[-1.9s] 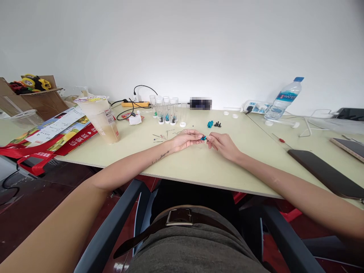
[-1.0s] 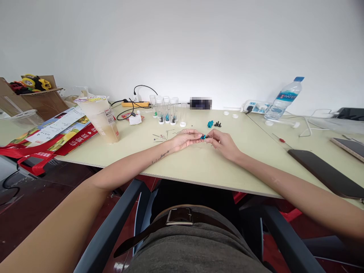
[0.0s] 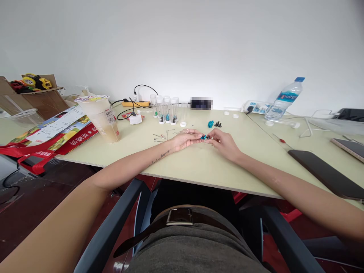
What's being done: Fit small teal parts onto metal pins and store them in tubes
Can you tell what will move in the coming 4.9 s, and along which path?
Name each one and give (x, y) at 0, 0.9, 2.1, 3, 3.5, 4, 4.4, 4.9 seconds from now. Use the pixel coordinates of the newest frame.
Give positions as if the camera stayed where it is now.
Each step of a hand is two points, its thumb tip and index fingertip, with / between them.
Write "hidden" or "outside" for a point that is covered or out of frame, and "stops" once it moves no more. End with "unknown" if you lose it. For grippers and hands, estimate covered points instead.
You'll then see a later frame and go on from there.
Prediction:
right hand: (207, 139)/(209, 140) (207, 139)/(209, 140) (207, 139)/(209, 141) (206, 139)/(209, 139) (211, 135)/(208, 142) (209, 136)/(208, 139) (214, 132)/(207, 137) (216, 132)/(206, 136)

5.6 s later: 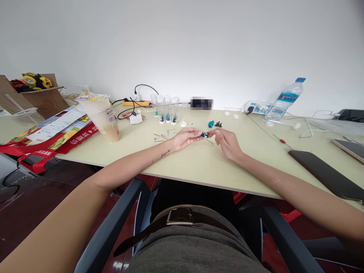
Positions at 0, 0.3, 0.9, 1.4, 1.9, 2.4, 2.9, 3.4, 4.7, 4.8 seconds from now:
right hand: (218, 131)/(207, 134) (218, 132)/(207, 133) (212, 133)/(209, 143) (209, 137)/(209, 142) (208, 137)/(209, 140) (208, 137)/(210, 142) (207, 138)/(209, 139) stops

